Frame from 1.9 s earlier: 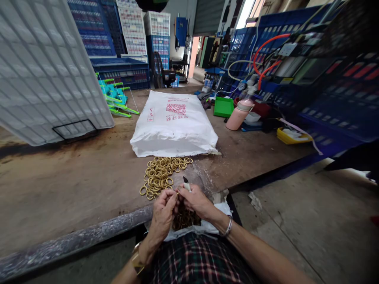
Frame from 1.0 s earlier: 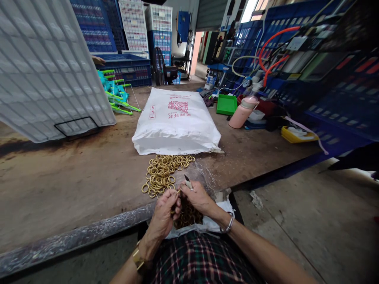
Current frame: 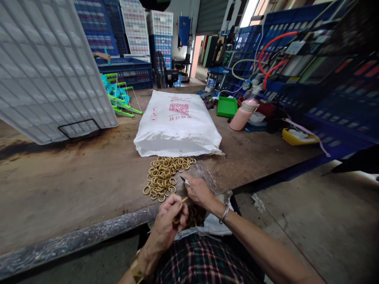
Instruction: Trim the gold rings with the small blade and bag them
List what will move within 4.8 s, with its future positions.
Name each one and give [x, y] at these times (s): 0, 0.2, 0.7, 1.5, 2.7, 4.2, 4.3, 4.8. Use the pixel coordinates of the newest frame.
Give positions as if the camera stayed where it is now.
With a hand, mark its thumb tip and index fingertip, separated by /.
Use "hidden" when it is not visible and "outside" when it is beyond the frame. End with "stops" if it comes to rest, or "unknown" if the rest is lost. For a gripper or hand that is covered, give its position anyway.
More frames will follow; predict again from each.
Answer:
small trimming blade: [186, 181] [176, 178] [184, 179] [190, 182] [186, 192] [173, 184] [174, 184] [186, 187]
bunch of gold rings: [176, 220] [169, 216] [166, 207] hidden hidden [154, 212] [154, 212] hidden
gold ring: hidden hidden [177, 182] [181, 188] [182, 190] hidden hidden hidden
left hand: [181, 201]/[181, 208] [173, 197]/[174, 204] [169, 189]/[169, 196] [182, 188]/[183, 192] [181, 189]/[180, 198] [158, 197]/[159, 196] [159, 196]/[159, 198] [175, 189]/[175, 198]
right hand: [187, 184]/[183, 182] [176, 180]/[177, 178] [180, 179]/[177, 181] [183, 183]/[187, 189] [188, 195]/[184, 198] [175, 187]/[173, 184] [177, 187]/[174, 184] [179, 187]/[177, 189]

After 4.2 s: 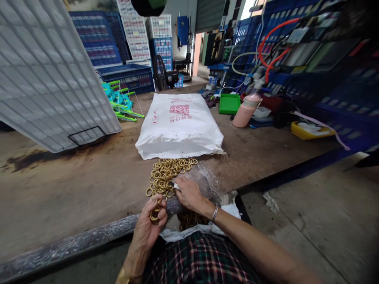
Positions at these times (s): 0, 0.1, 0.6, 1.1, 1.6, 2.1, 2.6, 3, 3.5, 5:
small trimming blade: [175, 185] [176, 185] [186, 189] [187, 186] [186, 185] [182, 197] [177, 182] [173, 179] [189, 169] [187, 180]
bunch of gold rings: [155, 214] [155, 214] hidden hidden hidden hidden [169, 217] [166, 217] [167, 212] hidden
gold ring: hidden hidden hidden hidden hidden hidden hidden hidden [181, 177] [179, 187]
left hand: [158, 199]/[160, 198] [160, 198]/[160, 200] [175, 190]/[176, 199] [177, 192]/[179, 197] [178, 192]/[178, 201] [177, 192]/[176, 201] [171, 198]/[172, 207] [169, 201]/[170, 199] [172, 196]/[171, 198] [180, 187]/[180, 192]
right hand: [177, 189]/[175, 185] [178, 188]/[175, 185] [179, 189]/[177, 191] [180, 188]/[183, 192] [181, 187]/[182, 193] [186, 201]/[181, 201] [178, 184]/[177, 182] [176, 181]/[174, 179] [185, 174]/[181, 173] [180, 182]/[182, 188]

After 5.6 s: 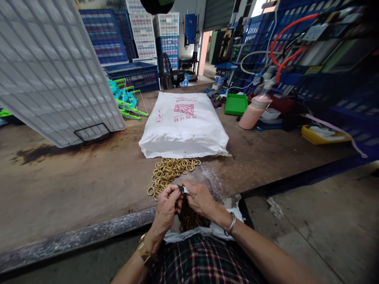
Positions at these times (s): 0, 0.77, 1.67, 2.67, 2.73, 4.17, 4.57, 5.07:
small trimming blade: [185, 190] hidden [188, 190] [189, 184] [188, 184] [185, 196] [185, 199] [179, 189]
bunch of gold rings: [176, 207] [175, 209] [171, 209] [174, 209] [174, 209] hidden hidden [179, 233]
gold ring: hidden hidden [177, 188] [179, 191] [179, 191] [179, 196] [179, 198] hidden
left hand: [180, 188]/[179, 194] [181, 193]/[179, 199] [174, 190]/[172, 191] [179, 191]/[177, 196] [179, 191]/[178, 197] [177, 196]/[177, 203] [179, 199]/[177, 207] [183, 216]/[185, 219]

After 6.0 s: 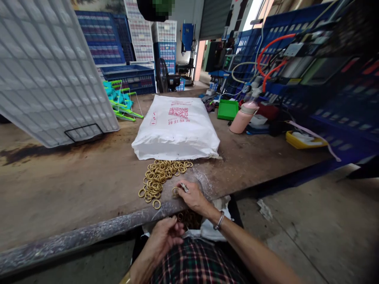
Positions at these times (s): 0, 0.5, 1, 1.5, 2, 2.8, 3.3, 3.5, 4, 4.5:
small trimming blade: [184, 188] [189, 197] [187, 198] [182, 204] [177, 199] [160, 200] [171, 199] [171, 196] [173, 195] [170, 203]
gold ring: [176, 191] [177, 199] [177, 203] [174, 202] [174, 207] [138, 226] hidden hidden hidden hidden
gold ring: [156, 204] [156, 204] [156, 204] [156, 204] [156, 204] [160, 202] [162, 201] stops
left hand: [178, 214]/[177, 225] [177, 197]/[176, 204] [178, 202]/[177, 208] [173, 202]/[174, 209] [175, 210]/[175, 220] [140, 211]/[140, 217] [161, 201]/[162, 207] [162, 203]/[165, 207] [162, 202]/[163, 209] [161, 201]/[162, 208]
right hand: [178, 189]/[176, 190] [180, 198]/[178, 200] [179, 197]/[182, 205] [181, 206]/[179, 210] [182, 202]/[179, 200] [162, 203]/[160, 198] [164, 199]/[165, 203] [164, 197]/[167, 205] [164, 197]/[167, 204] [172, 206]/[169, 210]

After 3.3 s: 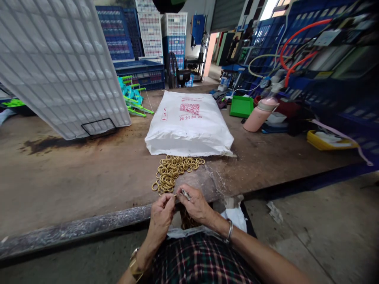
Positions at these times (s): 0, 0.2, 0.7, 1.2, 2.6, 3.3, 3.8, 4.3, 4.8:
small trimming blade: [185, 194] [185, 192] [187, 190] [184, 198] [179, 187] [190, 183] [192, 183] [198, 179] [196, 189]
gold ring: hidden hidden hidden hidden hidden [179, 186] [183, 188] [189, 184] [187, 186]
left hand: [176, 196]/[176, 202] [177, 197]/[179, 201] [177, 196]/[177, 204] [176, 195]/[176, 203] [175, 200]/[178, 210] [172, 188]/[171, 190] [188, 192]/[183, 192] [191, 186]/[188, 194] [185, 187]/[185, 196]
right hand: [179, 194]/[179, 198] [178, 192]/[181, 200] [178, 192]/[181, 199] [185, 201]/[183, 205] [180, 190]/[178, 189] [183, 182]/[183, 188] [186, 184]/[190, 190] [192, 184]/[193, 188] [191, 188]/[190, 193]

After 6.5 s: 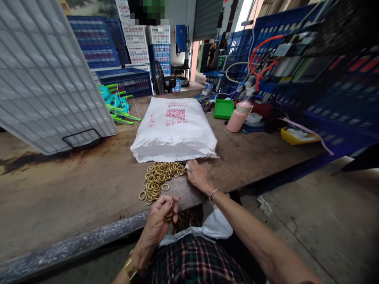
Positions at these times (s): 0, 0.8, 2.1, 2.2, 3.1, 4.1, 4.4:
small trimming blade: [187, 166] [196, 172] [188, 186] [187, 186] [184, 198] [191, 169] [191, 164]
gold ring: [168, 216] [174, 209] hidden hidden hidden [174, 215] [171, 214]
gold ring: hidden [188, 177] [180, 193] [180, 193] [178, 195] [177, 197] hidden
left hand: [171, 200]/[174, 204] [175, 192]/[177, 194] [182, 195]/[182, 198] [181, 194]/[182, 201] [177, 194]/[177, 200] [177, 195]/[178, 203] [176, 197]/[176, 197]
right hand: [188, 169]/[187, 166] [191, 176]/[189, 178] [181, 189]/[184, 198] [180, 190]/[184, 197] [184, 199]/[181, 202] [192, 172]/[191, 169] [190, 166]/[192, 163]

